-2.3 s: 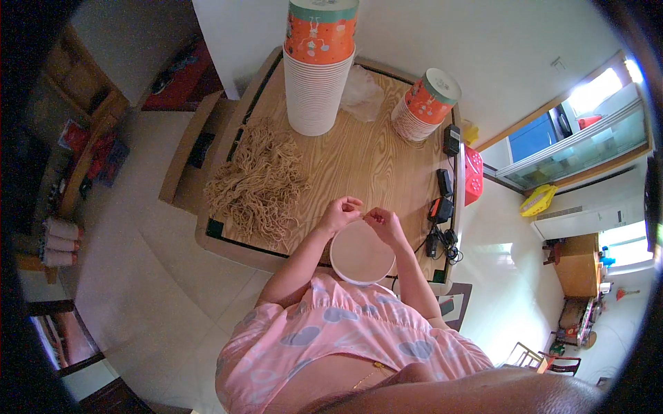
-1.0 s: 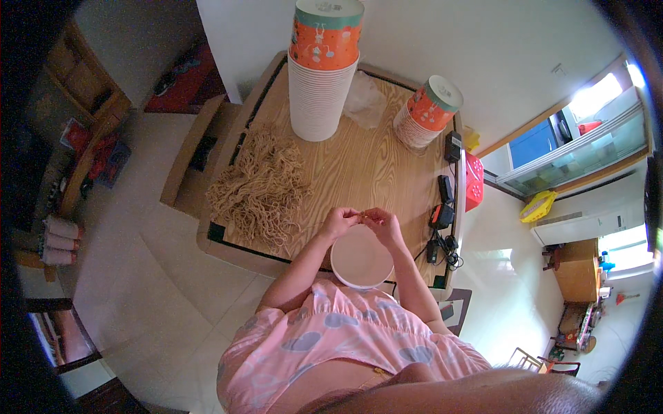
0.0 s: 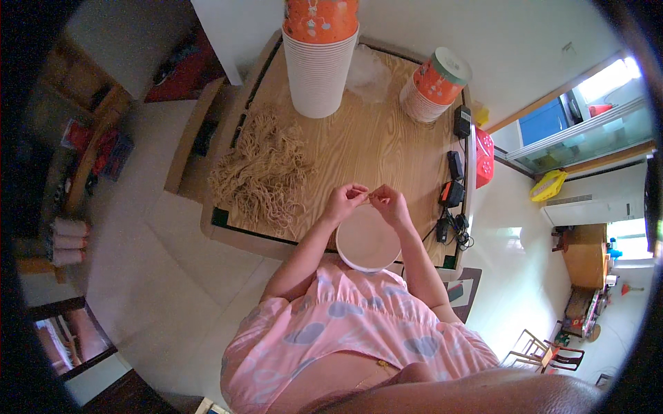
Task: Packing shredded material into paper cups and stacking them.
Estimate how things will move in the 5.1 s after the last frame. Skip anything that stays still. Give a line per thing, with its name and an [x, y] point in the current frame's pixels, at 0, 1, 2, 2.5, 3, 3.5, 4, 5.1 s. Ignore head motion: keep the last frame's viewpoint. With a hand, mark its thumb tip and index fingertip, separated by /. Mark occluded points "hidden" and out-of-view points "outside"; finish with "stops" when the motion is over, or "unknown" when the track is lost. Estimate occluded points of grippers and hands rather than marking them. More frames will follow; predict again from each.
left hand: [365, 195]/[366, 191] [365, 194]/[364, 194] [366, 194]/[366, 195] [371, 197]/[369, 198] [364, 190]/[366, 192] [367, 184]/[367, 185] [372, 179]/[368, 179] [373, 189]/[377, 185]

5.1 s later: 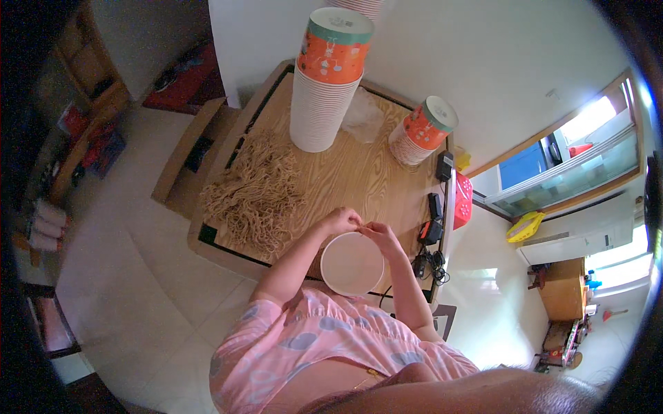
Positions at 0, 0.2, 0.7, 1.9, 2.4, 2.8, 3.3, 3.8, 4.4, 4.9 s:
orange paper cup with white inside: [352, 264] [352, 264] [351, 266] [348, 271] [357, 245] [355, 249] [349, 251] [352, 260] stops
piece of tan twine: [360, 227] [360, 230] [358, 227] [359, 240] [358, 253] [360, 256] [345, 261] [344, 255] [352, 251] [353, 251]
left hand: [357, 224]/[360, 220] [355, 227]/[355, 226] [356, 224]/[354, 224] [354, 236]/[356, 232] [355, 253]/[356, 246] [356, 247]/[354, 243] [344, 254]/[342, 250] [344, 252]/[341, 248] [353, 245]/[351, 242] [355, 246]/[352, 242]
right hand: [362, 229]/[361, 233] [364, 233]/[364, 236] [362, 227]/[359, 232] [361, 241]/[360, 244] [364, 254]/[364, 252] [367, 261]/[371, 250] [363, 279]/[363, 265] [362, 273]/[363, 265] [364, 262]/[362, 249] [364, 261]/[363, 248]

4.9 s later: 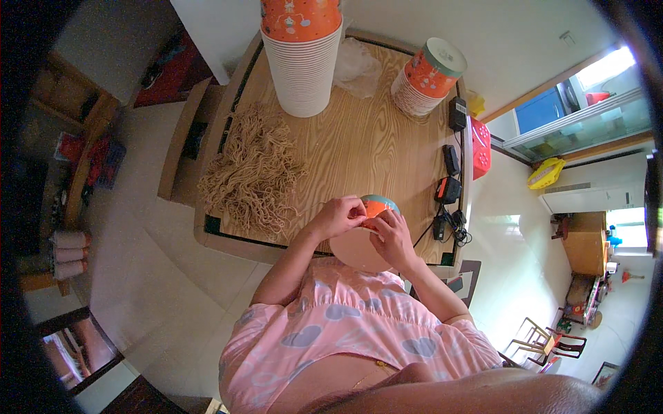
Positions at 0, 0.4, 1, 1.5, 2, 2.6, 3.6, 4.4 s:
orange paper cup with white inside: [367, 233] [368, 234] [365, 236] [362, 208] [336, 219] [358, 212] stops
piece of tan twine: [365, 220] [365, 216] [367, 208] [363, 190] [359, 174] [454, 194] [419, 188] [386, 197]
left hand: [364, 218]/[360, 214] [362, 215]/[360, 211] [366, 211]/[364, 205] [339, 216]/[327, 199] [303, 223]/[299, 207] [332, 194]/[338, 179] [407, 211]/[411, 193] [383, 205]/[381, 193]
right hand: [375, 235]/[372, 222] [376, 236]/[372, 223] [379, 229]/[373, 219] [388, 224]/[397, 215] [376, 192]/[380, 187] [458, 199]/[464, 186] [419, 191]/[438, 172] [392, 198]/[396, 194]

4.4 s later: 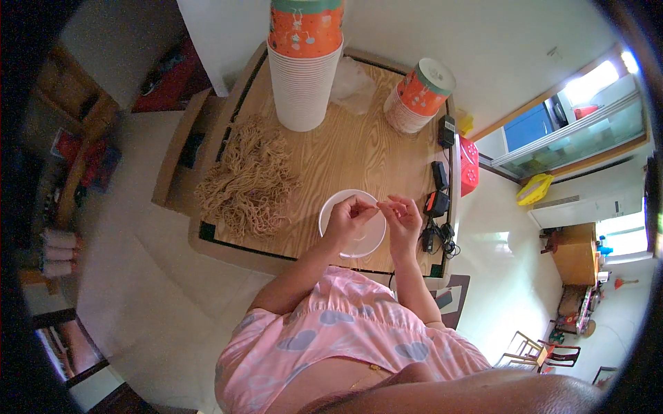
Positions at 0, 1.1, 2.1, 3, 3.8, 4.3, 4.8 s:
orange paper cup with white inside: [352, 224] [352, 224] [352, 224] [352, 224] [339, 227] stops
piece of tan twine: [378, 206] [374, 206] [372, 208] [371, 204] [360, 209] stops
left hand: [376, 214]/[373, 203] [364, 207]/[363, 205] [368, 209]/[368, 211] [368, 207]/[367, 204] [357, 209]/[354, 213] stops
right hand: [384, 207]/[388, 203] [383, 205]/[384, 203] [376, 214]/[376, 209] [373, 203]/[376, 207] [368, 216]/[365, 205] unknown

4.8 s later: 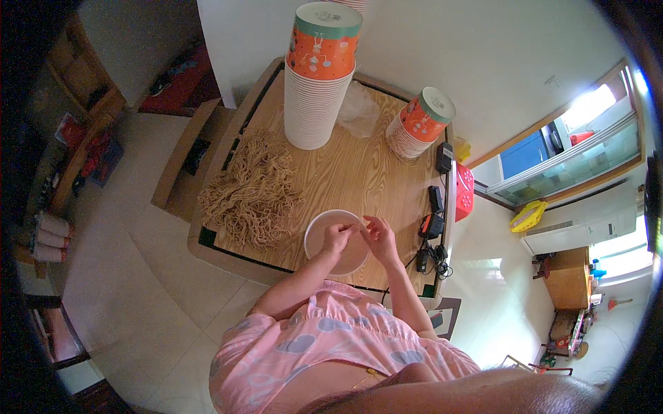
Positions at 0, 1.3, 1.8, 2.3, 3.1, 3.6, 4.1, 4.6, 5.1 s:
orange paper cup with white inside: [337, 242] [338, 242] [338, 242] [337, 242] [337, 242] [339, 242] [350, 260] stops
left hand: [355, 225]/[354, 228] [361, 228]/[360, 227] [353, 225]/[351, 226] [354, 225]/[352, 225] [357, 224]/[355, 224] [361, 220]/[360, 216] [361, 224]/[357, 222] stops
right hand: [366, 231]/[365, 220] [367, 225]/[369, 226] [372, 224]/[372, 220] [370, 225]/[365, 223] [365, 220]/[359, 221] [366, 214]/[365, 214] [364, 234]/[370, 228] [371, 212]/[370, 214] [365, 220]/[365, 223]

